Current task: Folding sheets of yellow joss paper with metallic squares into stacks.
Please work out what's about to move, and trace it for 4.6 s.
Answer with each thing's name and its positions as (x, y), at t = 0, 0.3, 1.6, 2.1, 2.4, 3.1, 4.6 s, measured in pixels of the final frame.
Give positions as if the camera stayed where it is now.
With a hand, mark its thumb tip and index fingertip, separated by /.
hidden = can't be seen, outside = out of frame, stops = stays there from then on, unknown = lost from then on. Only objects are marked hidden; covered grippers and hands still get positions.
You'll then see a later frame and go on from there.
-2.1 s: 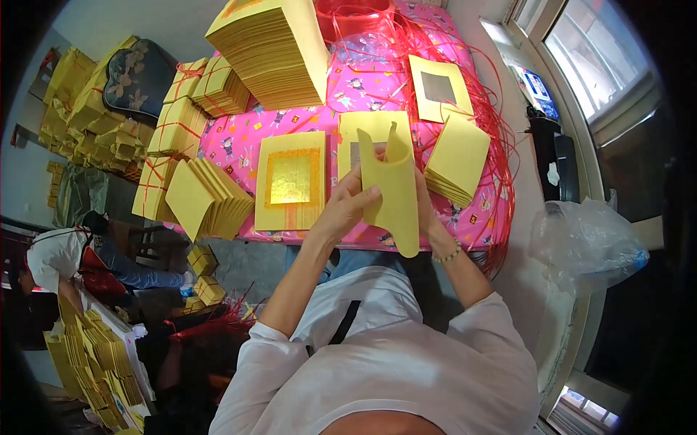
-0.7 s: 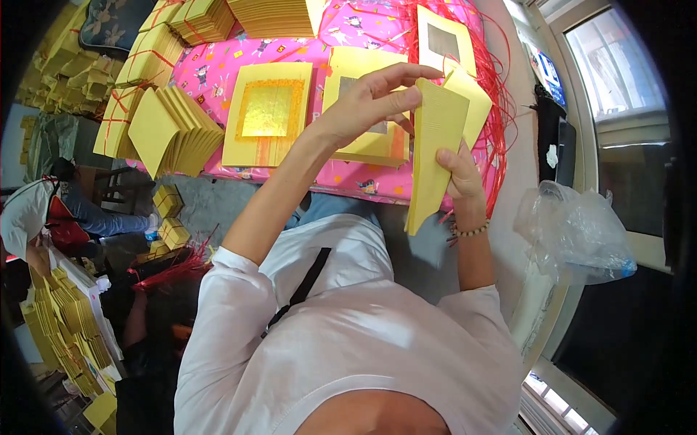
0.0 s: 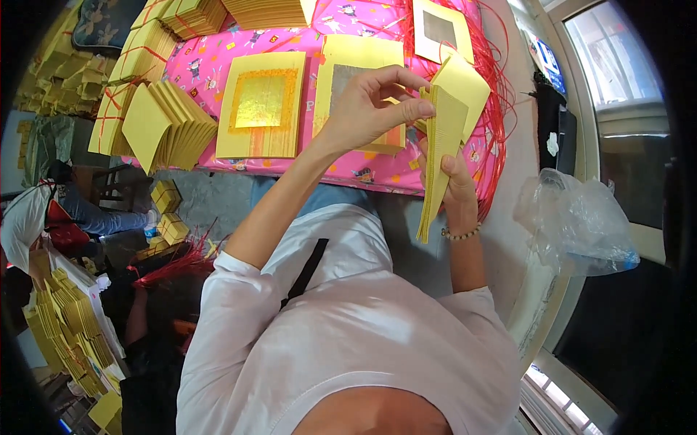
bunch of yellow joss paper with silver squares: (442, 150) (427, 131) (392, 79) (394, 83) (398, 83) (416, 103) (393, 104)
left hand: (431, 110)/(427, 96) (407, 83)/(400, 64) (383, 73)/(377, 66) (392, 73)/(388, 72) (390, 70)/(392, 69) (400, 107)/(396, 74) (389, 90)/(389, 76)
right hand: (447, 159)/(424, 127) (433, 133)/(429, 109) (410, 70)/(398, 69) (419, 68)/(403, 68) (420, 68)/(405, 70) (428, 117)/(429, 99) (416, 110)/(412, 106)

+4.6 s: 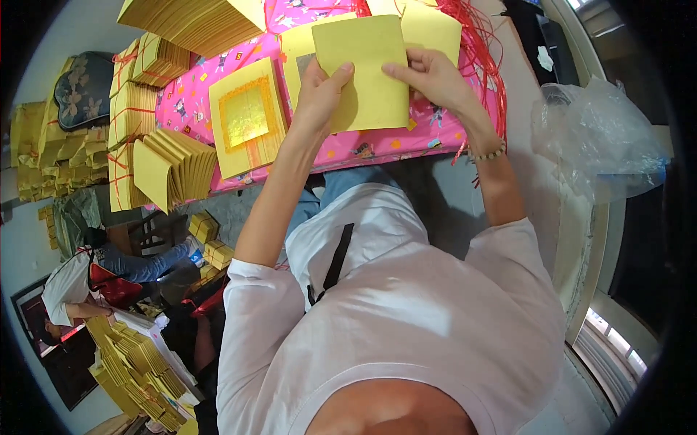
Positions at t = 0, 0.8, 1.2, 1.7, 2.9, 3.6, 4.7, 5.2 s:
bunch of yellow joss paper with silver squares: (364, 74) (387, 87) (417, 105) (439, 36) (434, 53) (426, 54) (419, 38) (419, 38)
bunch of yellow joss paper with silver squares: (303, 67) (303, 67) (303, 67) (303, 67) (303, 67) (303, 67) (303, 67) (328, 75)
left hand: (353, 62)/(351, 49) (362, 84)/(353, 62) (397, 100)/(392, 79) (423, 28)/(411, 24) (425, 46)/(404, 35) (413, 39)/(396, 18) (355, 122)/(347, 100) (357, 121)/(349, 102)
right hand: (388, 71)/(385, 69) (418, 103)/(411, 104) (447, 84)/(440, 95) (457, 33)/(450, 35) (444, 49)/(459, 27) (437, 54)/(444, 32) (393, 108)/(394, 98) (390, 99)/(393, 94)

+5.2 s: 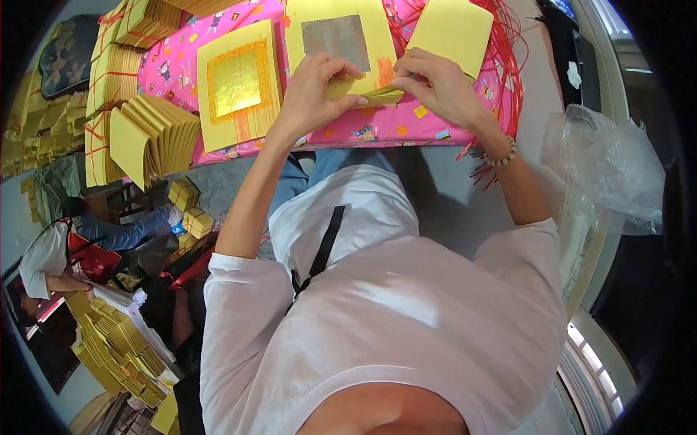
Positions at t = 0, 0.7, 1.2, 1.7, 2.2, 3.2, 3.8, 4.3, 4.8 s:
bunch of yellow joss paper with silver squares: (337, 46) (335, 40) (349, 8) (363, 35) (364, 35) (379, 33) (377, 36) (376, 28) (372, 23)
left hand: (362, 100)/(355, 77) (355, 90)/(350, 70) (310, 61)/(309, 47) (332, 50)/(323, 24) (340, 38)/(327, 13) (366, 16)/(370, 20) (350, 39)/(341, 10) (352, 30)/(348, 9) (352, 8)/(357, 7)
right hand: (402, 81)/(406, 76) (397, 63)/(404, 60) (376, 49)/(400, 1) (365, 75)/(368, 27) (364, 59)/(373, 21) (391, 24)/(385, 18) (382, 55)/(384, 30) (379, 46)/(382, 24) (381, 14)/(379, 4)

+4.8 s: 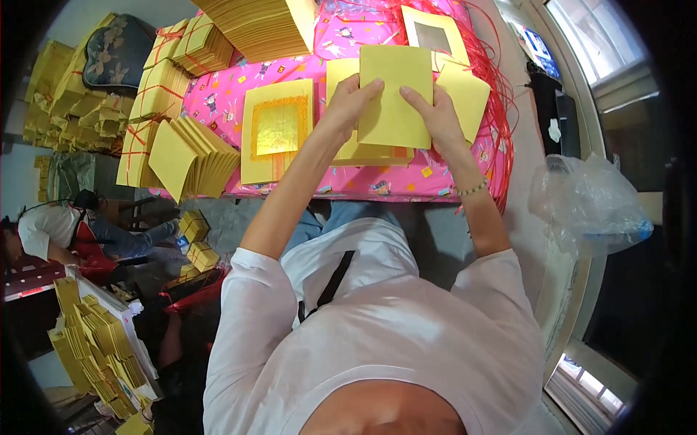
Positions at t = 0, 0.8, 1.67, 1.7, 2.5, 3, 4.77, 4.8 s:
bunch of yellow joss paper with silver squares: (395, 96) (401, 105) (402, 140) (402, 142) (391, 149) (394, 134) (455, 112) (455, 112)
left hand: (382, 82)/(385, 81) (380, 89)/(381, 86) (384, 127)/(382, 111) (384, 128)/(382, 112) (375, 135)/(376, 117) (376, 121)/(376, 107) (445, 102)/(431, 89) (445, 102)/(432, 88)
right hand: (403, 90)/(402, 80) (415, 94)/(408, 84) (440, 103)/(429, 107) (441, 103)/(430, 108) (410, 164)/(401, 159) (412, 173)/(408, 171) (461, 118)/(476, 98) (461, 117)/(475, 98)

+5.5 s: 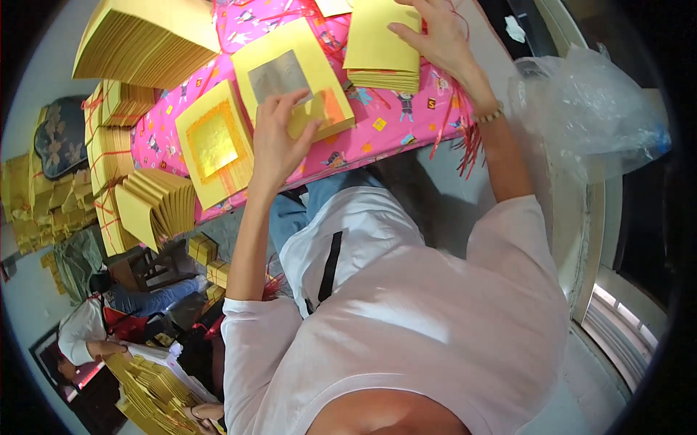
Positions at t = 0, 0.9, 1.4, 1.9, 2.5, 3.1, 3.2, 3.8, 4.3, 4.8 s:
bunch of yellow joss paper with silver squares: (281, 80) (281, 80) (281, 84) (279, 82) (295, 93) (290, 85) (290, 85) (304, 72) (308, 80) (309, 79)
left hand: (317, 122)/(308, 94) (312, 137)/(307, 116) (312, 136)/(308, 117) (302, 121)/(300, 106) (263, 129)/(263, 118) (276, 123)/(282, 114) (273, 116)/(278, 105) (283, 84)/(260, 61) (292, 88)/(282, 63) (292, 88)/(280, 65)
right hand: (398, 27)/outside (348, 114)/(354, 106) (347, 106)/(353, 98) (343, 93)/(342, 83) (312, 113)/(319, 30) (308, 129)/(320, 28) (305, 126)/(312, 30) (304, 94)/(309, 54) (313, 96)/(314, 63) (317, 90)/(314, 71)

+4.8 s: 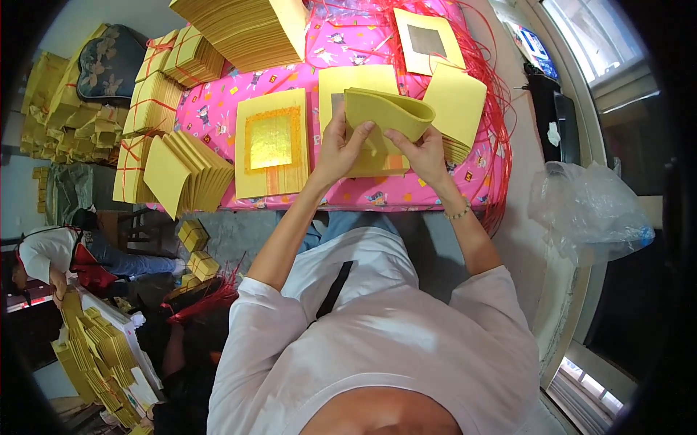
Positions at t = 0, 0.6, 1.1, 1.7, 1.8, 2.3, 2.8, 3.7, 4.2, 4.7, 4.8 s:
bunch of yellow joss paper with silver squares: (384, 122) (388, 108) (388, 111) (390, 111) (391, 113) (387, 111) (393, 134) (401, 164) (391, 144) (380, 133) (382, 135)
left hand: (371, 124)/(368, 100) (378, 92)/(375, 86) (377, 92)/(374, 96) (379, 95)/(381, 100) (379, 95)/(381, 101) (380, 99)/(369, 96) (384, 118)/(380, 103) (390, 154)/(384, 130) (381, 128)/(386, 121) (372, 119)/(371, 106) (373, 123)/(370, 107)
right hand: (389, 134)/(390, 116) (396, 101)/(400, 83) (395, 94)/(388, 94) (401, 89)/(392, 96) (401, 90)/(393, 97) (403, 93)/(393, 95) (416, 120)/(405, 112) (440, 132)/(433, 130) (411, 130)/(403, 131) (402, 142)/(398, 137) (404, 145)/(398, 137)

